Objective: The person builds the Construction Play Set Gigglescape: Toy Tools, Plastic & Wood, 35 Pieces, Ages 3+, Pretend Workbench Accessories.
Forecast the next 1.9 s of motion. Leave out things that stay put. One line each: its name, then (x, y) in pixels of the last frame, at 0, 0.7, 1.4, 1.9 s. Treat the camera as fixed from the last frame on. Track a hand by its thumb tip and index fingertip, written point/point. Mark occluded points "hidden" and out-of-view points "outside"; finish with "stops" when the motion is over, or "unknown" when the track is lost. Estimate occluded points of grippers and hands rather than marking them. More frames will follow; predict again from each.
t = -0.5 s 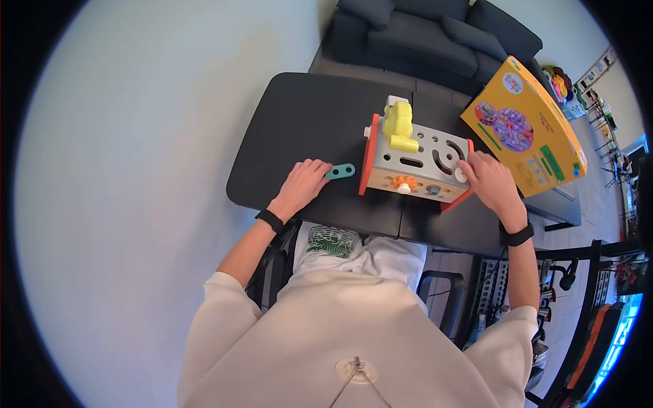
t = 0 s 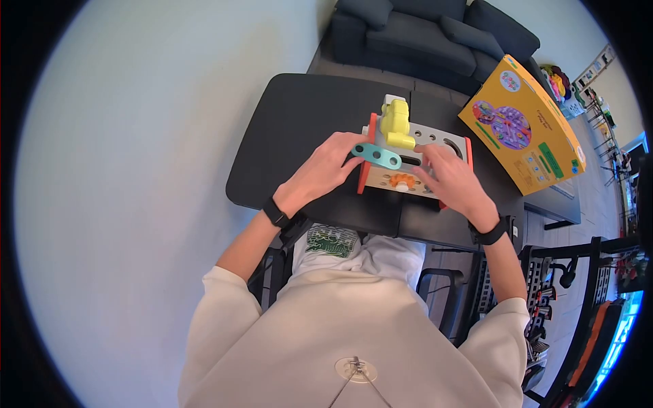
black remote with white patch: (514, 232) (514, 232) (513, 229) (541, 184)
left hand: (361, 160)/(368, 140) (357, 147)/(364, 125) (365, 225)/(373, 226) (399, 211)/(413, 196)
right hand: (417, 170)/(422, 155) (434, 172)/(442, 151) (506, 241)/(516, 241) (532, 204)/(552, 185)

